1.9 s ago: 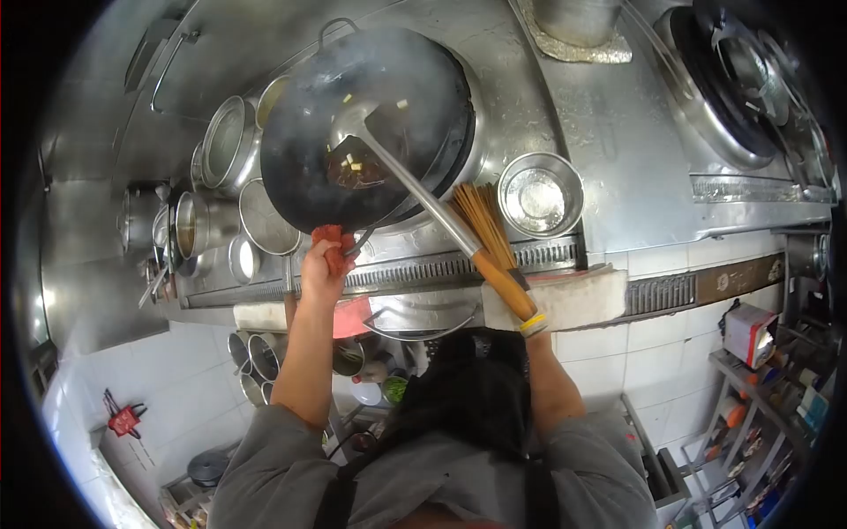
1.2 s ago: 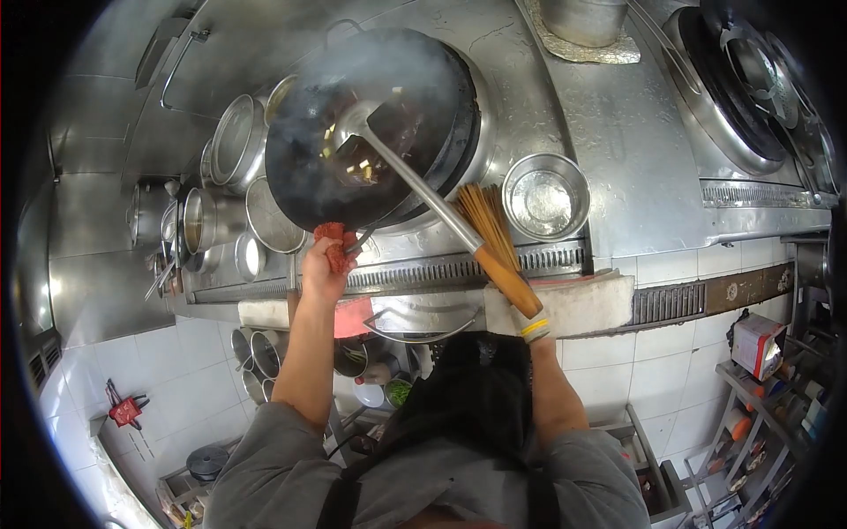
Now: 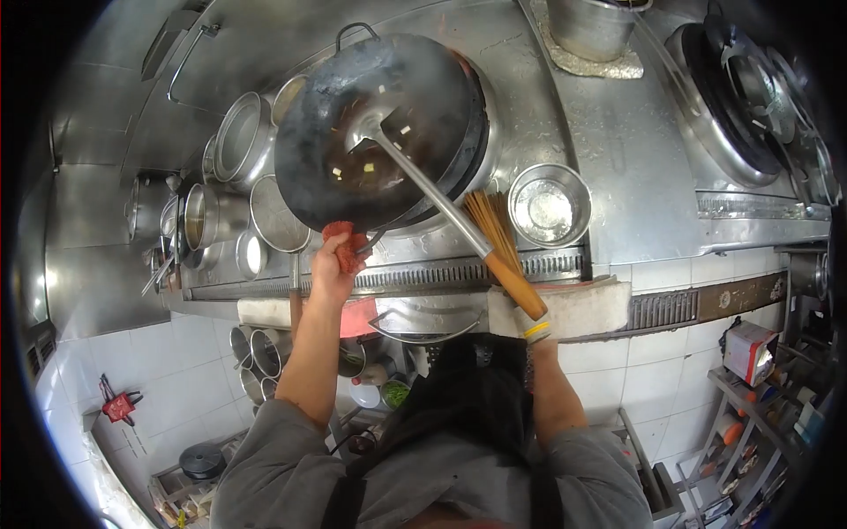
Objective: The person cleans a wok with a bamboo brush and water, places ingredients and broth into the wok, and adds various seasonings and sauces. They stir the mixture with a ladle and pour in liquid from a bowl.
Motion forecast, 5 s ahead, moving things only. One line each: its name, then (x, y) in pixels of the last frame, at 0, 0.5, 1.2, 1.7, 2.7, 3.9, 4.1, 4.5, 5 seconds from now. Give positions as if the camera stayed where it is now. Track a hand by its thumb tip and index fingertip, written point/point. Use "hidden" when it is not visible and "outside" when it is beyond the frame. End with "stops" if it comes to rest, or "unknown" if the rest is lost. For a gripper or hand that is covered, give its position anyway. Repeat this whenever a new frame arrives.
long steel ladle with wooden handle: (435, 197) (435, 197) (416, 159) (403, 157) (421, 176) (403, 162) (409, 158) (370, 170) (387, 186)
small red cloth: (345, 245) (335, 308) (340, 317) stops
left hand: (343, 232)/(351, 229) (347, 315)/(326, 303) (357, 388)/(351, 381) (226, 270)/(225, 261) (201, 140)/(208, 134) (262, 248)/(254, 240) (262, 248)/(258, 241) (265, 254)/(257, 241) (255, 251)/(256, 246)
right hand: (526, 311)/(532, 304) (529, 364)/(536, 348) (460, 249)/(459, 208) (435, 269)/(426, 228) (415, 291)/(417, 247) (399, 282)/(401, 238) (397, 276)/(401, 235) (339, 262)/(360, 234) (355, 297)/(382, 268)

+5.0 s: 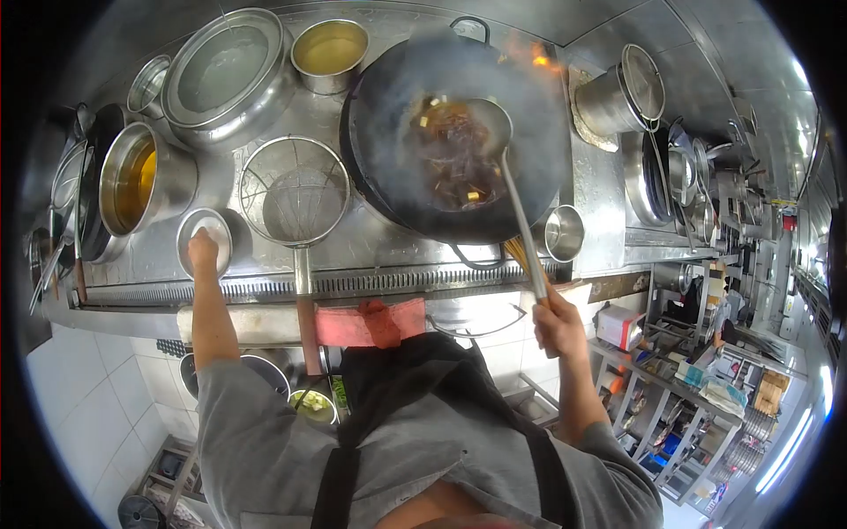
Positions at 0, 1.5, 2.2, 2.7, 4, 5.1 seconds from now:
long steel ladle with wooden handle: (519, 212) (534, 204) (520, 202) (509, 232) (524, 238) (513, 220)
left hand: (205, 238)/(204, 230) (210, 240)/(206, 225) (219, 233)/(206, 225) (211, 236)/(204, 231) (217, 244)/(208, 233) (212, 251)/(212, 249)
right hand: (538, 308)/(537, 283) (537, 296)/(545, 268) (529, 283)/(543, 253) (535, 322)/(526, 295) (550, 327)/(559, 300) (542, 320)/(548, 295)

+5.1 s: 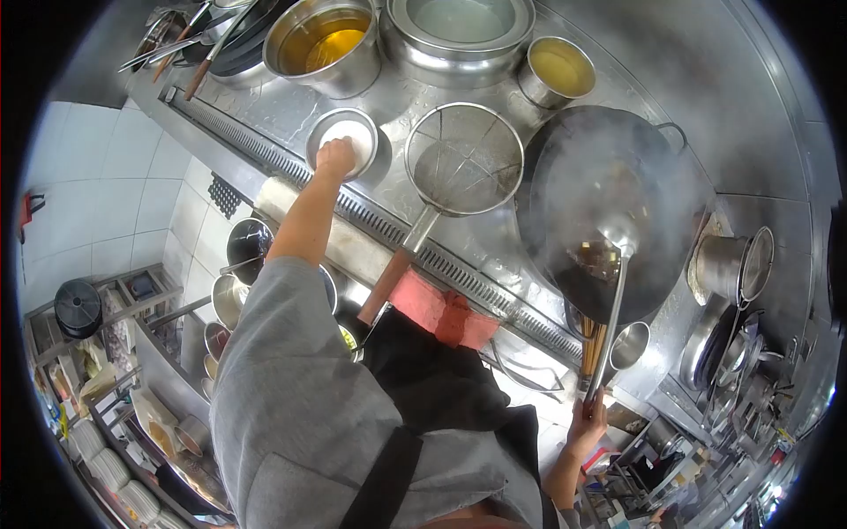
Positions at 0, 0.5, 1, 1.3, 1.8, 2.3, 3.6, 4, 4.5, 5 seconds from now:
long steel ladle with wooden handle: (614, 311) (621, 321) (605, 328) stops
left hand: (346, 151)/(346, 149) (340, 147)/(344, 137) (440, 39)/(433, 34) (473, 17)/(469, 11) (444, 149)/(459, 129) (481, 307)/(482, 298) (458, 326)/(450, 292) (454, 322)/(445, 289) stops
right hand: (583, 403)/(603, 387) (587, 407)/(608, 393) (596, 428)/(614, 421) (566, 466)/(575, 464) (558, 462)/(558, 461) (564, 439)/(559, 441) (544, 361)/(546, 361) stops

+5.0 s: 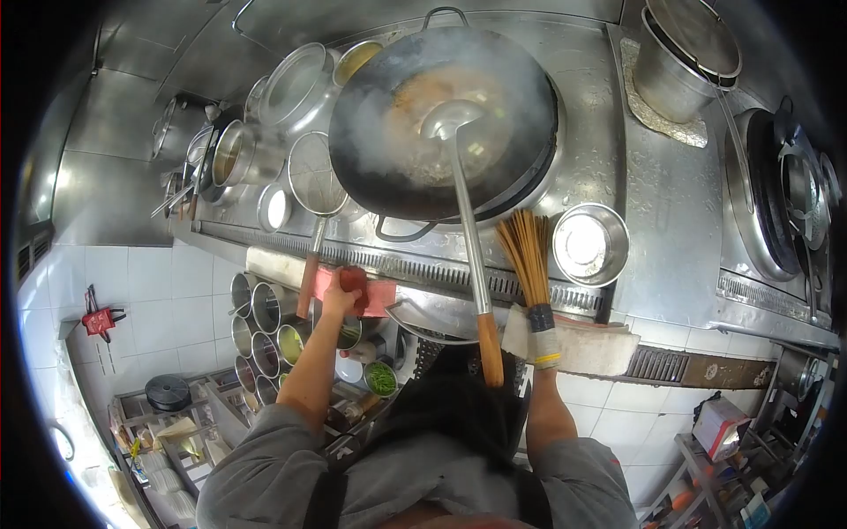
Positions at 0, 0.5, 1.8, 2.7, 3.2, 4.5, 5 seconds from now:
long steel ladle with wooden handle: (468, 227) (468, 227) (442, 182) (463, 191) (501, 191) (484, 177) (489, 191)
steel bowl of white starch slurry: (274, 206) (274, 206) (257, 159) (271, 102) (269, 128) (343, 75) (352, 67)
left hand: (359, 293)/(340, 265) (339, 284)/(322, 262) (245, 182)/(247, 175) (253, 125)/(251, 119) (245, 151)/(250, 142) (303, 92)/(305, 76) (308, 83)/(310, 67)
right hand: (533, 327)/(540, 330) (552, 395)/(552, 396) (364, 266)/(386, 248) (383, 277)/(405, 256) (445, 285)/(469, 251) (466, 261)/(485, 223) (462, 279)/(485, 247)

